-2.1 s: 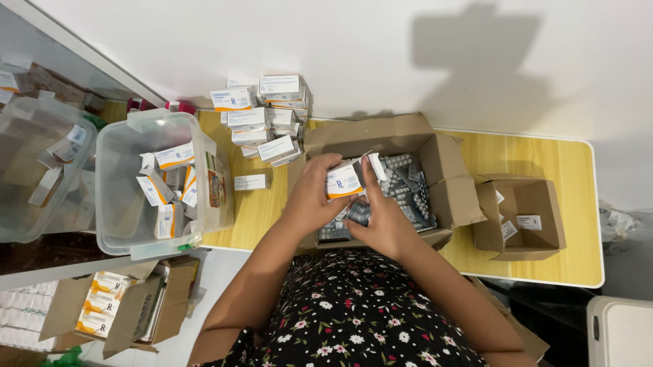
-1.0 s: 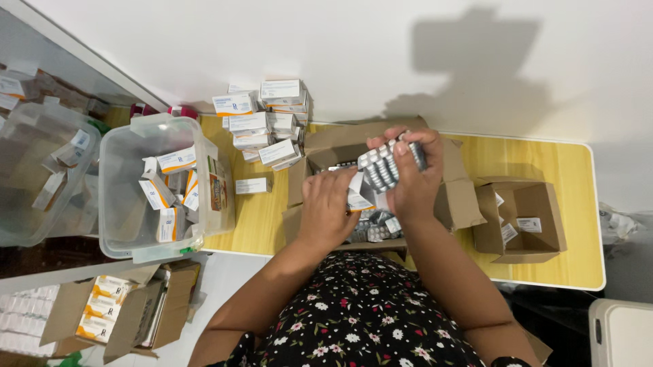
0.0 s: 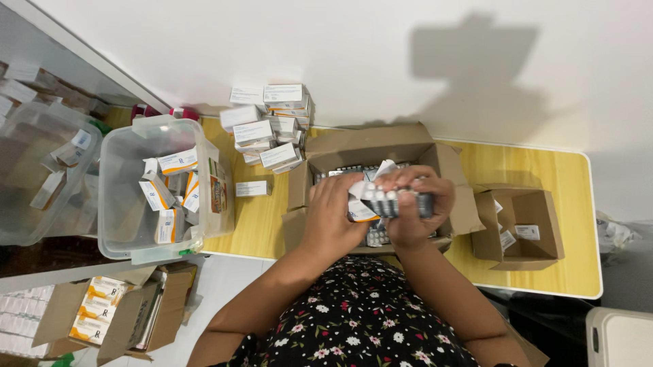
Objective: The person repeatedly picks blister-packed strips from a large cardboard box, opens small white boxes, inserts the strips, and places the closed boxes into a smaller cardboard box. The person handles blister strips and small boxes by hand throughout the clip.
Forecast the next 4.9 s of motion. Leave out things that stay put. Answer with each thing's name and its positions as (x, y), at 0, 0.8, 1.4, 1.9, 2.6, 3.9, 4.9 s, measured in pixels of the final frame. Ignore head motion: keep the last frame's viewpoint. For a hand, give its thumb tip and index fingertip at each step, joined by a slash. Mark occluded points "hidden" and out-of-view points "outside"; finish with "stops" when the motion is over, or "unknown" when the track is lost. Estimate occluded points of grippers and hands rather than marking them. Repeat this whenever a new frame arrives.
small white and orange medicine box: (361, 202) (348, 180) (359, 195) (343, 194) (297, 174) (237, 101) (237, 101)
thick stack of silver blister strips: (396, 201) (359, 172) hidden hidden hidden hidden hidden
left hand: (366, 213)/(359, 174) (363, 195)/(329, 155) (365, 205)/(359, 171) (341, 205)/(333, 167) (297, 181)/(279, 152) (376, 208)/(366, 184) (356, 204)/(353, 196)
right hand: (400, 194)/(415, 184) (378, 202)/(376, 155) (374, 202)/(375, 184) (353, 194)/(350, 183) (304, 212)/(314, 169) (382, 210)/(385, 177) (390, 204)/(392, 185)

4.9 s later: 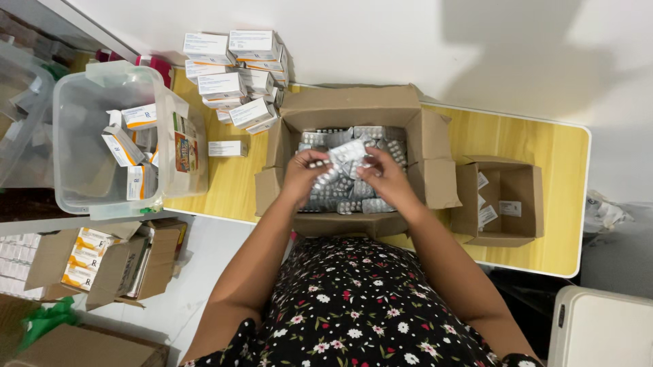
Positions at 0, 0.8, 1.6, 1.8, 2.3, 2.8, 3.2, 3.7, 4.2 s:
small bunch of silver blister strips: (339, 160) (332, 155) (322, 160) (313, 169) (299, 166) (313, 159) stops
left hand: (329, 168)/(327, 160) (318, 163)/(322, 155) (321, 167)/(322, 150) (313, 164)/(313, 147) (310, 164)/(308, 152) (321, 162)/(313, 142) (320, 159)/(310, 144) stops
right hand: (363, 169)/(368, 150) (353, 159)/(355, 148) (319, 168)/(318, 149) (333, 168)/(333, 142) (358, 167)/(356, 148) (338, 173)/(333, 161) (333, 174)/(327, 168) (332, 171)/(332, 163) (317, 166)/(315, 172)

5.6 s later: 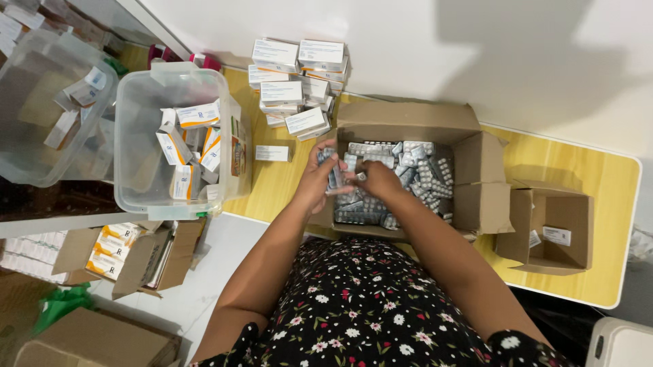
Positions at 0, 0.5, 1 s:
small bunch of silver blister strips: (331, 169) (344, 169) (338, 176)
left hand: (335, 159)/(334, 147) (343, 158)/(345, 154) (350, 178)/(344, 160)
right hand: (353, 184)/(357, 168) (358, 175)/(362, 172) (380, 167)/(376, 157)

